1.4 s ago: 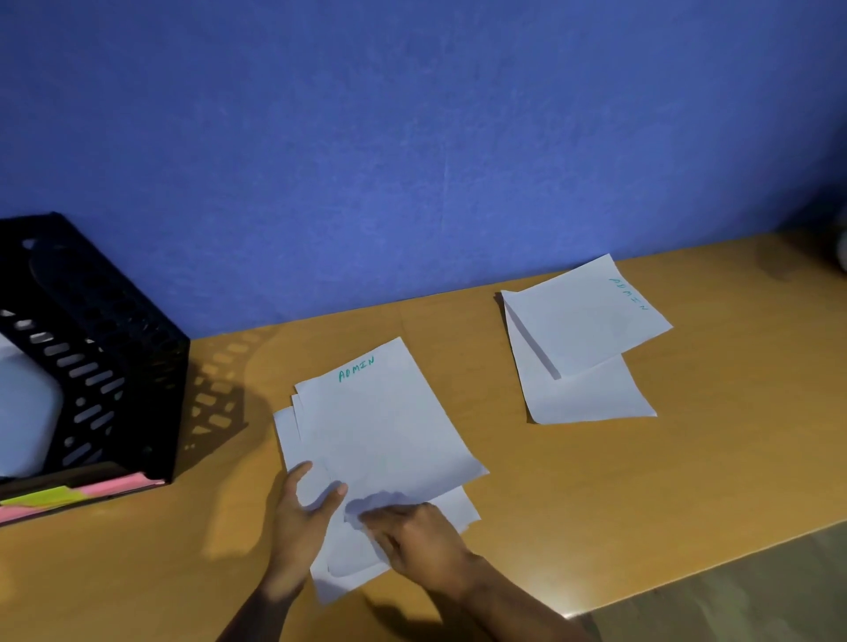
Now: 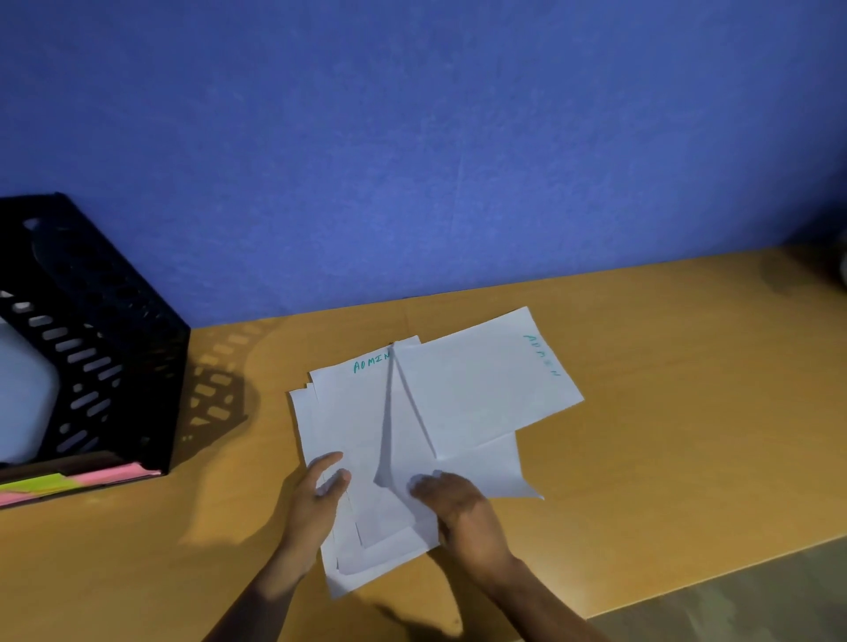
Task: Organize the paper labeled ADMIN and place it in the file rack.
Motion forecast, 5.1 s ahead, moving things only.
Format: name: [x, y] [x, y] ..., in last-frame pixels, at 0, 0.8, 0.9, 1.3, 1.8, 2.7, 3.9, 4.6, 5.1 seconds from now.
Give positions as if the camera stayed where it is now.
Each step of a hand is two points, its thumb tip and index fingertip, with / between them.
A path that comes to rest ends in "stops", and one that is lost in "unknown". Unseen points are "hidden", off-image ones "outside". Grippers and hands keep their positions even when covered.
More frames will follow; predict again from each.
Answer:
stack of white ADMIN papers: [364, 457] [348, 457] [348, 458] [346, 453] [353, 459] [356, 458] [388, 473] [402, 466] [377, 432]
white sheet labeled ADMIN: [486, 381] [447, 389] [447, 389] [444, 387] [444, 387] [455, 385] [431, 460] [407, 465] hidden
white paper sheet: [463, 466] [434, 498] [434, 498] [434, 498] [434, 498] [434, 498] hidden hidden hidden
left hand: [348, 473]/[344, 456] [368, 494]/[352, 460] [368, 493]/[351, 459] [365, 498]/[350, 464] [365, 498]/[352, 465] [365, 497]/[356, 465] [356, 498]/[341, 445] [373, 485]/[360, 452] [332, 471]/[324, 438]
right hand: [449, 514]/[410, 487] [506, 427]/[517, 432] [507, 413]/[509, 429] [479, 395]/[524, 402] [517, 386]/[532, 383] [522, 388]/[530, 380] [489, 427]/[496, 426] [452, 458]/[462, 432] [429, 436]/[424, 410]

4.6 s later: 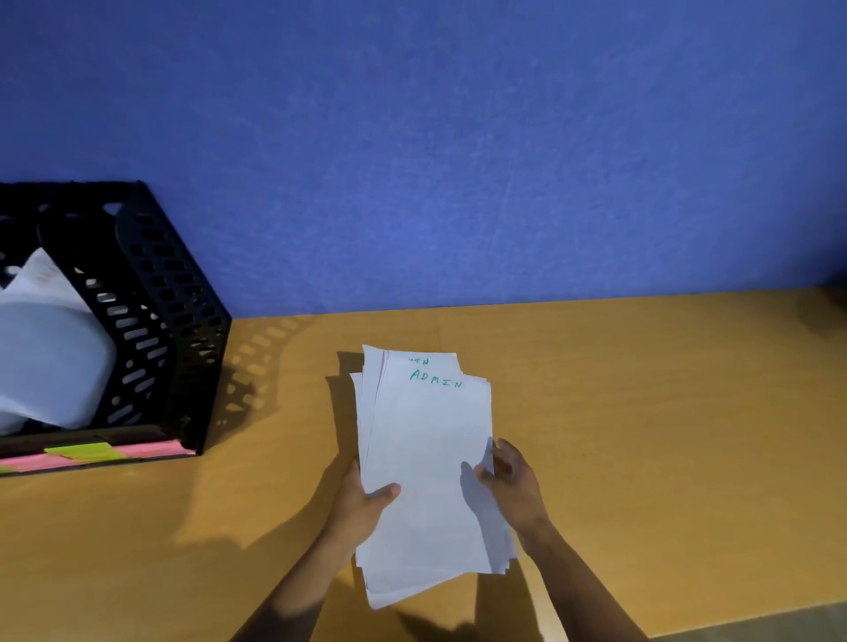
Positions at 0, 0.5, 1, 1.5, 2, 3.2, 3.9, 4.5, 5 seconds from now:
stack of white ADMIN papers: [427, 470] [409, 433] [406, 408] [390, 409] [378, 412] [202, 402] outside outside [102, 298]
left hand: [399, 486]/[388, 452] [364, 467]/[358, 434] [351, 438]/[345, 409] [355, 423]/[320, 376] [339, 407]/[315, 379] [279, 446]/[211, 392] outside outside/[11, 296] [101, 337]/[107, 320]
right hand: [478, 468]/[488, 443] [460, 442]/[457, 416] [433, 423]/[432, 396] [425, 419]/[432, 392] [428, 410]/[429, 388] [257, 415]/[237, 412] outside [145, 469]/[144, 405] [147, 470]/[140, 404]

